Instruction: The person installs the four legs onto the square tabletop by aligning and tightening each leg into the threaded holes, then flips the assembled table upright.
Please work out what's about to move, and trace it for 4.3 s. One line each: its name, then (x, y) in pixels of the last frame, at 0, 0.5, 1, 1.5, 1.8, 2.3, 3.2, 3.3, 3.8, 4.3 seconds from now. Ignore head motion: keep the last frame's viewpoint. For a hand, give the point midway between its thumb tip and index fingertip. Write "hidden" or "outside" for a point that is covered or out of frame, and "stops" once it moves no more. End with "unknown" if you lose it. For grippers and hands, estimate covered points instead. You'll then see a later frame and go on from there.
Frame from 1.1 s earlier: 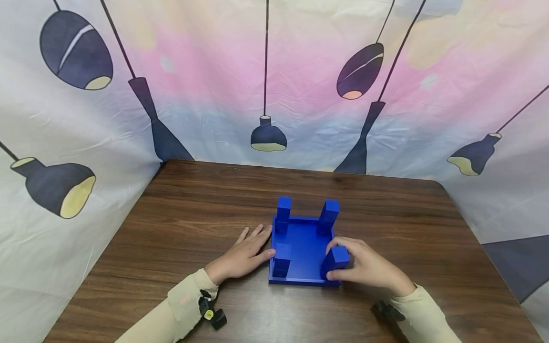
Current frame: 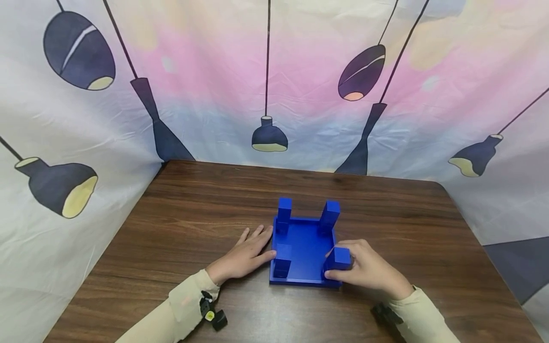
blue square table: (305, 251) (305, 251) (305, 251) (305, 251) (305, 251) (304, 251) (304, 261) (304, 263) (306, 275) (307, 272)
blue rectangular table leg: (337, 263) (338, 263) (338, 263) (338, 263) (338, 263) (338, 263) (339, 263) (340, 262) (341, 259) (340, 247)
right hand: (319, 270) (319, 265) (322, 255) (321, 257) (319, 265) (320, 273) (321, 274) (321, 275) (325, 275) (324, 263)

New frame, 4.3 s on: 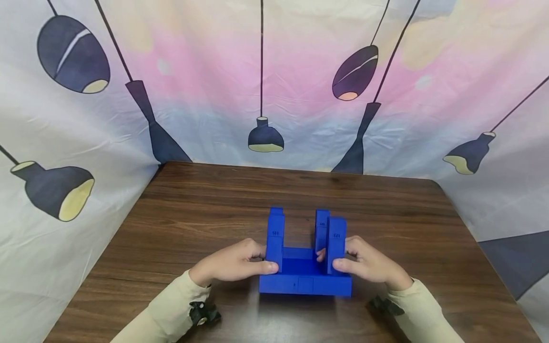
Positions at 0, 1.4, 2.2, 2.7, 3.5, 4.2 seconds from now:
blue square table: (303, 272) (301, 252) (301, 252) (301, 252) (304, 245) hidden
blue rectangular table leg: (335, 246) (328, 210) (328, 210) (327, 210) (330, 201) hidden
left hand: (256, 269) (260, 220) (264, 247) (263, 254) (266, 248) unknown
right hand: (320, 262) (328, 228) (328, 249) (320, 256) (326, 250) unknown

